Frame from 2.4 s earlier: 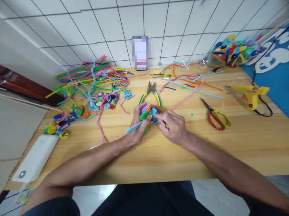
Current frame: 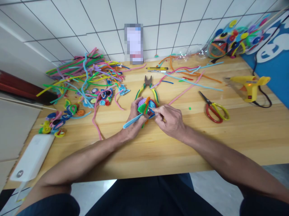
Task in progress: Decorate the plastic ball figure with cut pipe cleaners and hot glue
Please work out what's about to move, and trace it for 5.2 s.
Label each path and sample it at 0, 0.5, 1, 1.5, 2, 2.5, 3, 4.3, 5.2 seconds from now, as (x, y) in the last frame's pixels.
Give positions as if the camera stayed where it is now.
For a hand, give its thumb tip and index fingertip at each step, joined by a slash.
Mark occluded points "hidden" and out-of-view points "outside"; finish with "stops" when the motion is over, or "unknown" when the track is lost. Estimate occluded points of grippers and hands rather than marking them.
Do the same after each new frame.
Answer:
small metal scissors: (159, 115) (159, 114) (162, 112) (162, 109) (160, 108) (161, 108) (161, 108) (166, 110) (166, 109)
left hand: (150, 114)/(144, 97) (151, 117)/(144, 98) (149, 114)/(146, 98) (147, 108)/(147, 101) (147, 107)/(146, 105) (148, 114)/(150, 106) (146, 113)/(153, 101) (150, 109)/(153, 108) (150, 109)/(152, 108)
right hand: (160, 114)/(151, 112) (159, 112)/(152, 112) (160, 111)/(154, 110) (158, 109)/(154, 107) (156, 110)/(154, 106) (156, 109)/(155, 105) (156, 109)/(155, 105) (162, 109)/(157, 107) (158, 109)/(155, 102)

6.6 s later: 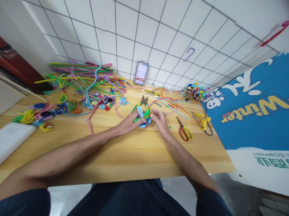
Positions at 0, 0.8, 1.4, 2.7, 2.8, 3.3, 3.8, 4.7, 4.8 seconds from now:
left hand: (146, 119)/(146, 114) (143, 125)/(148, 113) (143, 122)/(146, 115) (144, 120)/(148, 114) stops
right hand: (150, 114)/(151, 112) (151, 121)/(149, 117) (149, 120)/(148, 119) (149, 120)/(147, 115) stops

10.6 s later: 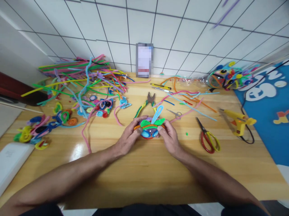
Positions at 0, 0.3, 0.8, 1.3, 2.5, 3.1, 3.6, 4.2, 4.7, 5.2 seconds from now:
plastic ball figure decorated with pipe cleaners: (150, 128) (150, 128) (150, 128) (150, 128) (144, 122) (143, 116) (151, 108) (152, 111) stops
left hand: (143, 128)/(148, 118) (143, 128)/(148, 118) (144, 128)/(148, 117) (143, 128)/(147, 117) (150, 129)/(143, 116) (149, 123)/(142, 110) (155, 115)/(149, 105) (154, 117)/(148, 106) (154, 118)/(147, 105) (153, 117)/(146, 102)
right hand: (158, 126)/(156, 125) (158, 126)/(157, 126) (159, 124)/(157, 124) (158, 125)/(157, 126) (161, 101)/(159, 102) (154, 115)/(154, 110) (157, 117)/(158, 106) (155, 116)/(158, 107) (156, 116)/(157, 107) (176, 106)/(173, 101)

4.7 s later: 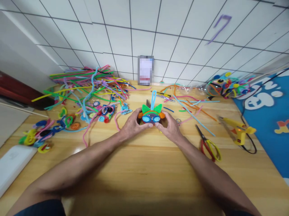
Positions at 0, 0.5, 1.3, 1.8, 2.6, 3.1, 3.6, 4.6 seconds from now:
left hand: (153, 124)/(147, 111) (152, 123)/(146, 108) (172, 213)/(177, 180) (161, 178)/(167, 167) (151, 151)/(145, 158) (159, 180)/(154, 173) (182, 211)/(173, 199) (181, 204)/(171, 200)
right hand: (155, 123)/(157, 113) (174, 113)/(172, 109) (150, 173)/(151, 170) (148, 170)/(145, 168) (183, 179)/(174, 176) (228, 174)/(216, 166) (162, 168)/(157, 166) (122, 137)/(126, 140)

